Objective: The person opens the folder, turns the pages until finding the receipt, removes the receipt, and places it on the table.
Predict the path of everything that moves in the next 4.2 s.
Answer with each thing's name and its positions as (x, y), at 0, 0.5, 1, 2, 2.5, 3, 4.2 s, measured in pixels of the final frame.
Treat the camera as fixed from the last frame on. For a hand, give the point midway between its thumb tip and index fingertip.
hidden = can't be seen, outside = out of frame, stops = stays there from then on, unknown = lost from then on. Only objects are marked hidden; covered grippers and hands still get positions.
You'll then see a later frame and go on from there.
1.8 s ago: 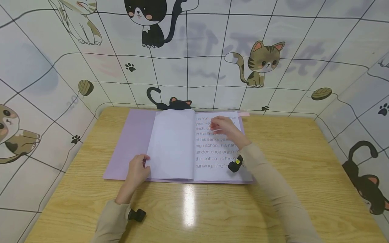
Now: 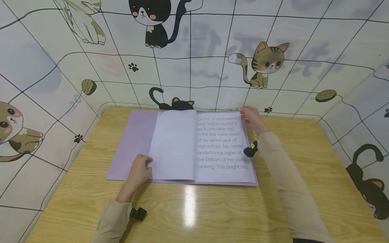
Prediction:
white page with printed text: (222, 146) (222, 146) (222, 144) (222, 142) (221, 140) (219, 139) (208, 136)
right hand: (244, 108) (244, 108) (241, 111) (232, 123) (231, 124) (228, 123) (210, 115)

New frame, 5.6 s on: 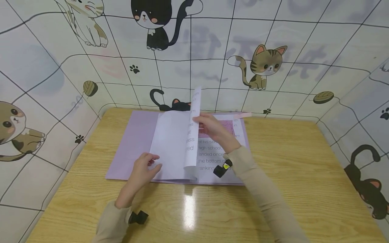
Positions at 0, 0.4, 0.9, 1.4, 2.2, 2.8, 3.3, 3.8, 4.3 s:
white page with printed text: (193, 136) (189, 137) (184, 140) (181, 141) (179, 143) (175, 142) stops
pink paper receipt: (223, 126) (223, 126) (223, 126) (223, 126) (223, 126) (223, 126) (223, 126) (223, 126) (215, 128)
left hand: (161, 163) (169, 159) (181, 156) (177, 154) (162, 156) (152, 160) (150, 162) (151, 164) (152, 167)
right hand: (193, 117) (189, 119) (184, 121) (181, 122) (182, 125) (194, 126) (206, 127) (222, 126) (232, 123)

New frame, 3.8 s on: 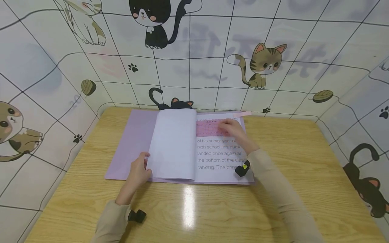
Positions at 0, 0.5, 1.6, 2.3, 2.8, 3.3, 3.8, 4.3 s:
pink paper receipt: (213, 128) (215, 127) (214, 129) (214, 130) (215, 130) (223, 129) (231, 131) (244, 134)
right hand: (221, 125) (231, 122) (228, 125) (228, 128) (228, 125) (235, 122) (243, 124) (257, 128)

